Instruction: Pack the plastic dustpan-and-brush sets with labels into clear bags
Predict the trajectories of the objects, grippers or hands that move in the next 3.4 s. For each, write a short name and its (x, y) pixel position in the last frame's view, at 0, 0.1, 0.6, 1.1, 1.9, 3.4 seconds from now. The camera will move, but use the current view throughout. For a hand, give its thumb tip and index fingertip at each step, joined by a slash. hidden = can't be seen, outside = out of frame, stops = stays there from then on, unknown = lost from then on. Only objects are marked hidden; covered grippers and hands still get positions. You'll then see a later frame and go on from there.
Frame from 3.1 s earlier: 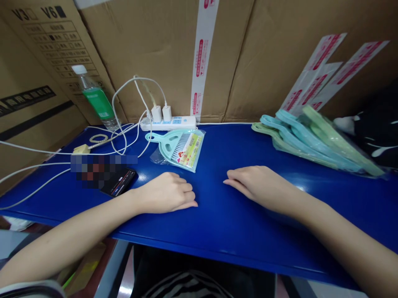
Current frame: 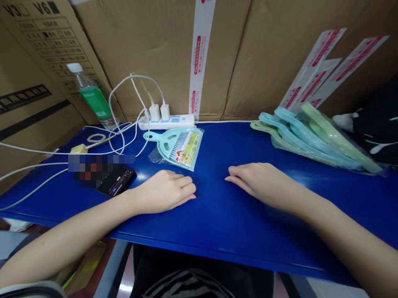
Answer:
left hand: (197, 194)/(183, 196) (196, 194)/(182, 197) (197, 194)/(182, 196) (198, 194)/(183, 195) (170, 163)/(174, 157) (169, 167)/(175, 163)
right hand: (226, 176)/(237, 186) (226, 175)/(238, 185) (227, 175)/(237, 184) (226, 171)/(239, 182) (228, 172)/(237, 183) (270, 136)/(259, 115)

